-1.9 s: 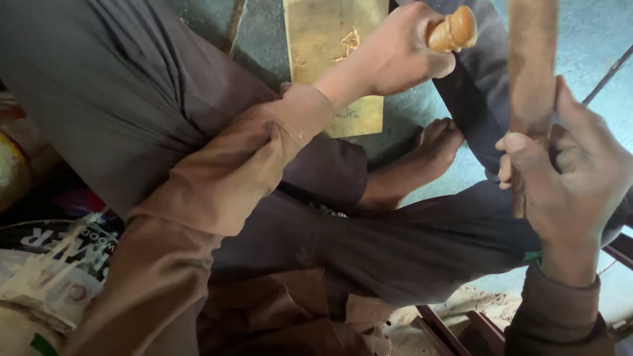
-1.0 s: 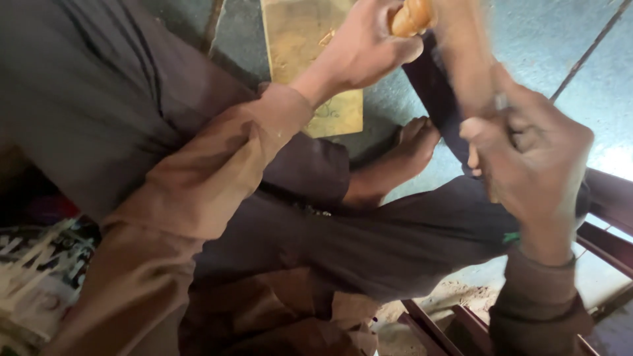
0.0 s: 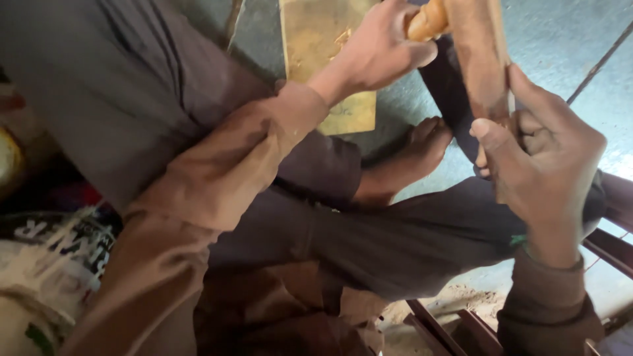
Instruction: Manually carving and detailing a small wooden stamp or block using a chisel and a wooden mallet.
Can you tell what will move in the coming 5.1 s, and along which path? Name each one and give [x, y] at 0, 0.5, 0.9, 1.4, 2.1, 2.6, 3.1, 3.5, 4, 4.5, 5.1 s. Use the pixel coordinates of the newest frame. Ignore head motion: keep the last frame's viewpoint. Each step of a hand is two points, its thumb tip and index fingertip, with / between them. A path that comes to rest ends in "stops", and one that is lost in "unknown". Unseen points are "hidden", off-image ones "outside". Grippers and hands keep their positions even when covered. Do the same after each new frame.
chisel with turned wooden handle: [422, 24] outside [408, 8] [421, 14] [434, 17] [444, 13] [430, 6] [374, 28] outside outside [436, 19]
flat wooden mallet: [482, 59] [485, 49] [482, 53] [518, 58] [516, 62] [499, 64] [498, 56] [522, 49] [537, 44] [488, 40] [518, 59]
left hand: [427, 49]/[417, 36] [419, 15]/[411, 8] [423, 28]/[411, 24] [431, 38]/[428, 25] [441, 40]/[438, 23] [452, 36]/[445, 15] [445, 16]/[436, 13] outside/[403, 11] outside/[406, 17] [433, 15]/[424, 12] [444, 48]/[453, 32]
right hand: [477, 122]/[508, 70] [478, 122]/[506, 74] [475, 124]/[505, 71] [495, 125]/[532, 77] [493, 125]/[528, 76] [488, 122]/[517, 77] [498, 118]/[523, 78] [509, 114]/[542, 70] [521, 105]/[566, 49] [489, 100]/[519, 53] [510, 120]/[540, 71]

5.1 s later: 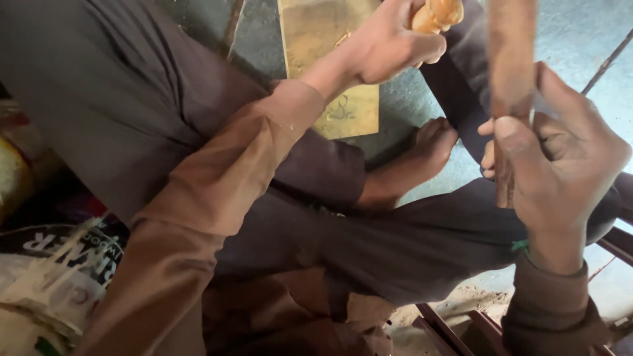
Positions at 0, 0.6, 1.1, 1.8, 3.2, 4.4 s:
chisel with turned wooden handle: [429, 19] [433, 27] [427, 19] [424, 23] [406, 5] outside
flat wooden mallet: [512, 55] [490, 64] [507, 53] [517, 46] [481, 26] [574, 15]
left hand: [438, 48]/[447, 31] [443, 58]/[436, 49] [436, 48]/[430, 43] [435, 51]/[426, 54] [424, 33]/[414, 39] [406, 19]/[393, 26]
right hand: [506, 117]/[535, 67] [494, 127]/[518, 80] [510, 107]/[536, 57] [518, 112]/[544, 63] [496, 93]/[519, 42] [494, 109]/[540, 50]

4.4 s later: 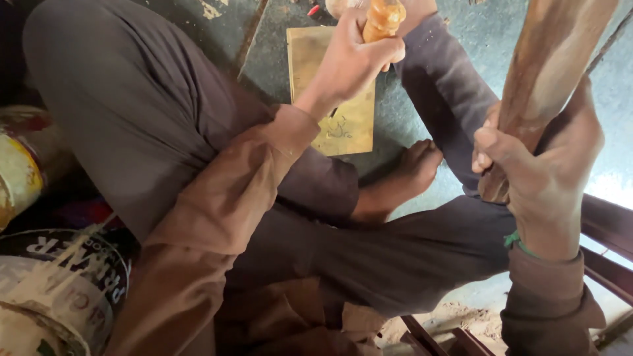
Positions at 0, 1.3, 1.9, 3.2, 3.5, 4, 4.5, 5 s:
chisel with turned wooden handle: [378, 28] [403, 34] [416, 51] [428, 69] [414, 49] [406, 44] [402, 39] [390, 38]
flat wooden mallet: [546, 51] [523, 72] [490, 81] [468, 95] [476, 86] [490, 73] [476, 68] [493, 70]
left hand: [401, 46]/[390, 52] [422, 52]/[417, 47] [429, 70]/[434, 57] [425, 96]/[417, 97] [424, 75]/[426, 55] [419, 68]/[415, 61] [417, 60]/[410, 61] [412, 50]/[403, 62]
right hand: [480, 128]/[519, 79] [474, 131]/[516, 74] [458, 137]/[506, 84] [457, 155]/[486, 101] [466, 144]/[497, 96] [472, 127]/[511, 71] [478, 134]/[508, 72] [475, 130]/[517, 66]

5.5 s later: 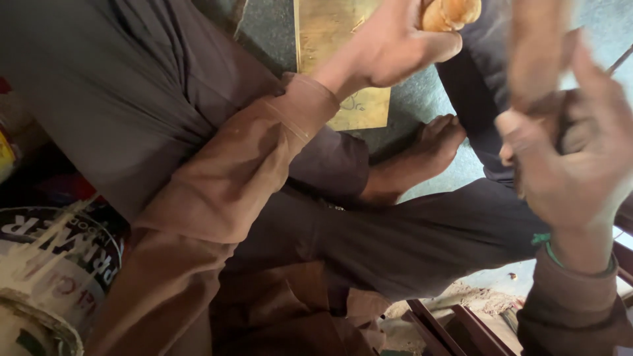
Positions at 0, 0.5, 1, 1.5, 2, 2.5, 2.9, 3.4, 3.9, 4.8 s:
chisel with turned wooden handle: [440, 16] outside outside outside outside outside [355, 0] outside outside outside
flat wooden mallet: [537, 47] [537, 36] [505, 6] outside outside outside [430, 10] outside [452, 1] [517, 2]
left hand: [453, 46]/[456, 27] [446, 19]/[433, 23] [444, 12]/[432, 24] [423, 9]/[412, 18] [408, 2]/[398, 6] outside/[384, 16] [384, 11]/[392, 11] [395, 11]/[390, 16] [398, 5]/[397, 10] [409, 9]/[403, 21]
right hand: [519, 122]/[575, 53] [517, 109]/[579, 24] [516, 110]/[555, 32] [494, 95]/[528, 13] [517, 78]/outside [516, 87]/outside [457, 109]/[474, 25] [483, 85]/outside [483, 88]/outside [505, 104]/outside

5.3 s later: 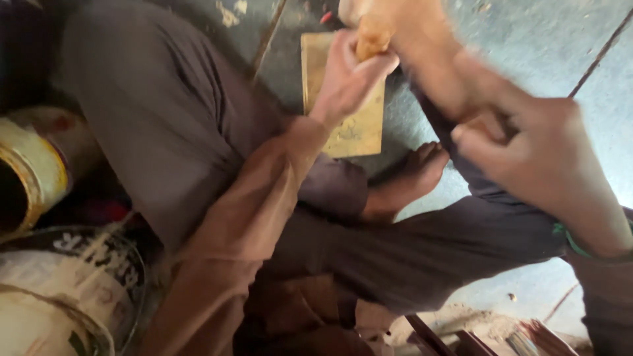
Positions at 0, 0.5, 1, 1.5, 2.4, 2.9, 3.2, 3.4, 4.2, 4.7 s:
chisel with turned wooden handle: [370, 45] [366, 55] [364, 47] [363, 55] [362, 50] [363, 55] [359, 54] [362, 52] [363, 61] [361, 56]
flat wooden mallet: [433, 59] [465, 53] [476, 52] [418, 66] [462, 47] [426, 54] [421, 58] [479, 46] [425, 63] [443, 49]
left hand: [391, 55]/[377, 45] [386, 68]/[375, 72] [387, 63]/[379, 70] [389, 64]/[386, 66] [386, 63]/[376, 68] [383, 69]/[370, 74] [383, 67]/[375, 72] [384, 65]/[373, 59] [389, 69]/[381, 74] [384, 68]/[377, 68]
right hand: [465, 133]/[470, 62] [471, 123]/[503, 40] [469, 116]/[515, 26] [452, 140]/[458, 67] [469, 120]/[500, 48] [468, 137]/[470, 71] [478, 143]/[477, 75] [487, 118]/[522, 39] [463, 144]/[475, 83] [466, 130]/[494, 65]

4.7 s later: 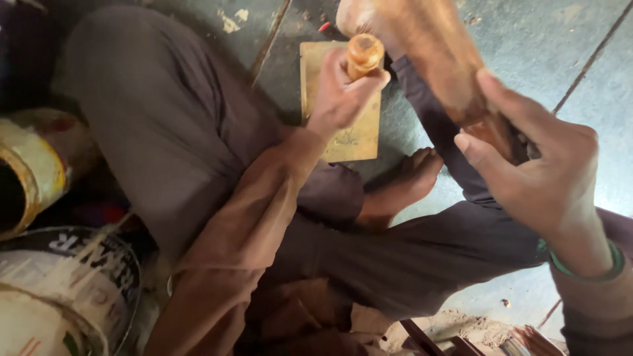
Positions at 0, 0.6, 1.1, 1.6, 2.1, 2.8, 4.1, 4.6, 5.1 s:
chisel with turned wooden handle: [361, 63] [349, 73] [336, 71] [317, 74] [301, 89] hidden [299, 96] [307, 94] [302, 90]
flat wooden mallet: [442, 59] [407, 77] [397, 70] [382, 68] [353, 81] [334, 98] [310, 80] [322, 98] [334, 101]
left hand: [383, 75]/[376, 75] [373, 78]/[368, 81] [359, 73]/[350, 79] [345, 65]/[342, 61] [330, 73]/[325, 70] [324, 91]/[319, 87] [327, 85]/[318, 78] [340, 57]/[316, 55] [328, 71]/[312, 70]
right hand: [464, 138]/[491, 76] [450, 155]/[457, 92] [437, 151]/[454, 85] [428, 162]/[437, 93] [422, 162]/[416, 99] [399, 157]/[377, 107] [381, 156]/[368, 96] [386, 164]/[367, 112] [396, 159]/[376, 113]

